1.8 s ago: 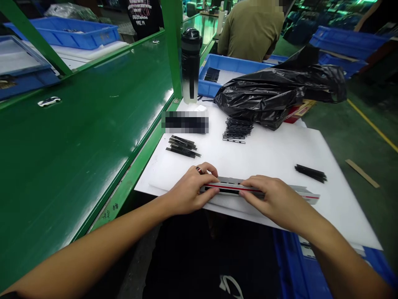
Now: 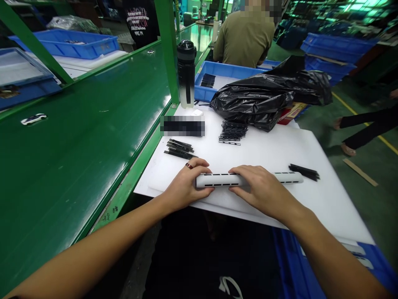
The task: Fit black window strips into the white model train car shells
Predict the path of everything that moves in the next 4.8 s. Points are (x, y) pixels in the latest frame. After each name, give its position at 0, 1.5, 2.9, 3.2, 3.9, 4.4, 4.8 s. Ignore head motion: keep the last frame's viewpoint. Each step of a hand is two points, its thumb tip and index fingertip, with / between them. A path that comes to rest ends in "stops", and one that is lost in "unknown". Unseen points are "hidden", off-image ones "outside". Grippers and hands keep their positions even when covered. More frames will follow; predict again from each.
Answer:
white train car shell: (249, 179) (269, 186) hidden hidden (15, 218) stops
white train car shell: hidden hidden (344, 259) outside (312, 173) (259, 186) (248, 177)
clear and black window insert: hidden hidden hidden hidden hidden (231, 141) (224, 156)
left hand: (211, 187)/(213, 175) (216, 196)/(222, 183) unknown
right hand: (233, 186)/(230, 172) (284, 198)/(281, 183) (319, 247)/(315, 251) (376, 263)/(371, 265) (261, 225)/(260, 227) (238, 143)/(235, 146) (239, 158)/(235, 162)

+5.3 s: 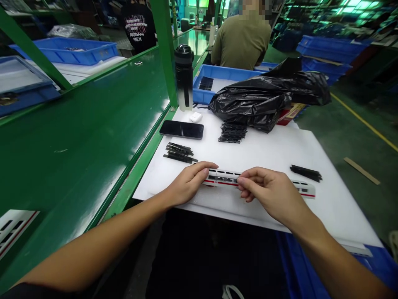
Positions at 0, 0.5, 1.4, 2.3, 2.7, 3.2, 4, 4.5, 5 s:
clear and black window insert: (225, 178) (223, 181) (226, 187) hidden hidden hidden hidden hidden hidden
clear and black window insert: hidden hidden hidden hidden hidden (229, 141) (217, 180) (218, 184) (222, 185)
left hand: (210, 169)/(218, 168) (214, 177)/(216, 170) (216, 184)/(218, 175) (219, 184)/(219, 169) (214, 178)/(215, 174) (214, 175)/(213, 176) (210, 170)/(217, 176) (214, 183)/(213, 185) (216, 184)/(217, 183)
right hand: (237, 177)/(238, 181) (235, 182)/(236, 177) (238, 189)/(231, 177) (236, 189)/(239, 181) (237, 149)/(234, 149) (238, 137)/(235, 139) (226, 178)/(227, 184) (225, 184)/(232, 183) (232, 184)/(235, 189)

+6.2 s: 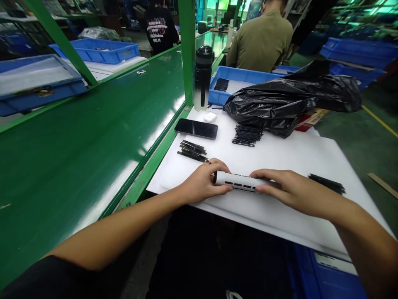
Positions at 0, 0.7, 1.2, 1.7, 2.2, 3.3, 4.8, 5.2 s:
white train car shell: (264, 186) (259, 183) (271, 181) (271, 183) (272, 190) stops
black window strip: hidden (195, 144) (241, 179) (238, 182) (240, 192) hidden hidden hidden
left hand: (232, 190)/(232, 175) (231, 181)/(234, 170) (226, 169)/(233, 168) (229, 180)/(231, 170) (231, 191)/(235, 178) (223, 191)/(239, 179) (230, 189)/(234, 175) (228, 183)/(229, 173)
right hand: (257, 188)/(249, 178) (203, 143)/(203, 144) (259, 180)/(258, 182) (250, 182)/(254, 174) (251, 192)/(249, 179) (258, 195)/(251, 180) (250, 192)/(249, 181) (262, 193)/(267, 181)

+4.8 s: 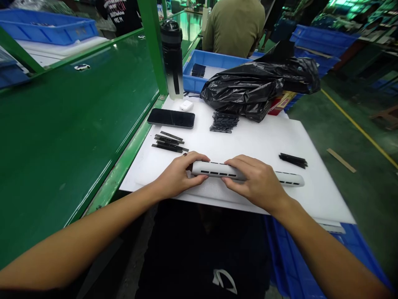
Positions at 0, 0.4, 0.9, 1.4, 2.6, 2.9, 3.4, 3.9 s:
white train car shell: (248, 174) (245, 174) (247, 175) (249, 177) (251, 181) (252, 181) (254, 185) (255, 185)
black window strip: hidden hidden (294, 160) (215, 170) (219, 180) (222, 181) (221, 187) (220, 187)
left hand: (208, 176)/(211, 161) (205, 171)/(207, 160) (204, 171)/(208, 159) (201, 173)/(211, 163) (207, 177)/(210, 178) (206, 179)/(211, 180) (206, 187)/(214, 185) (204, 185)/(214, 185)
right hand: (227, 176)/(226, 166) (237, 176)/(241, 164) (300, 160)/(295, 163) (221, 171)/(221, 175) (233, 182)/(233, 183) (237, 185)/(235, 186) (238, 188)/(238, 189) (237, 188)/(241, 192)

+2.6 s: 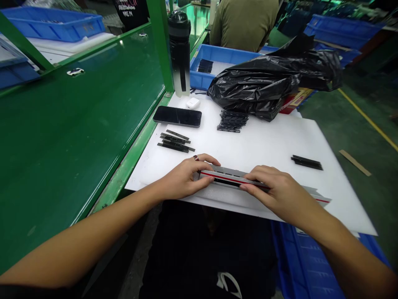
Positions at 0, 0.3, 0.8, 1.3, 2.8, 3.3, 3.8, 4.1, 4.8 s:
white train car shell: (261, 184) (263, 185) (265, 189) (267, 189) hidden hidden hidden hidden outside
white train car shell: hidden hidden hidden hidden hidden (334, 233) (365, 244) outside (327, 189)
left hand: (214, 179)/(218, 179) (213, 180)/(218, 181) (213, 189)/(221, 188) (210, 187)/(222, 187) unknown
right hand: (242, 185)/(242, 186) (246, 188)/(243, 189) (246, 191)/(247, 193) (246, 192)/(249, 195) (344, 237)/(367, 234) (306, 222)/(303, 227) (337, 237)/(333, 241) outside/(386, 267) (363, 208)/(328, 175)

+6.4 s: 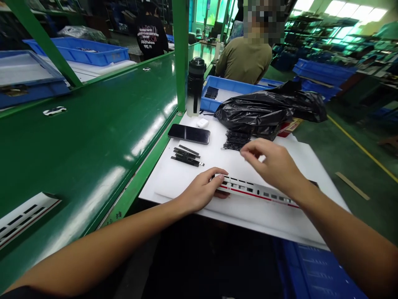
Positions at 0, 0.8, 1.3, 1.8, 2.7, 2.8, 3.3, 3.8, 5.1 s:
white train car shell: (261, 192) (273, 200) (274, 200) (272, 202) (263, 191) (262, 192) (266, 195) (268, 195) (270, 201)
clear and black window insert: (232, 149) (229, 184) (229, 185) (233, 192) hidden hidden hidden hidden hidden
clear and black window insert: hidden hidden hidden hidden hidden hidden (232, 146) (235, 190) (234, 196)
left hand: (227, 175)/(230, 176) (225, 176)/(231, 178) (228, 179)/(231, 178) (229, 189)/(230, 181) (232, 180)/(229, 178) (233, 185)/(229, 181) (226, 177)/(230, 182) (224, 178)/(233, 183) (229, 195)/(227, 195)
right hand: (244, 155)/(242, 157) (240, 190)/(236, 190) (237, 189)/(234, 190) (238, 192)/(237, 185) (242, 187)/(243, 179) (242, 164)/(239, 161) (240, 147)/(237, 149) (252, 196)/(247, 196) (242, 196)/(242, 193)

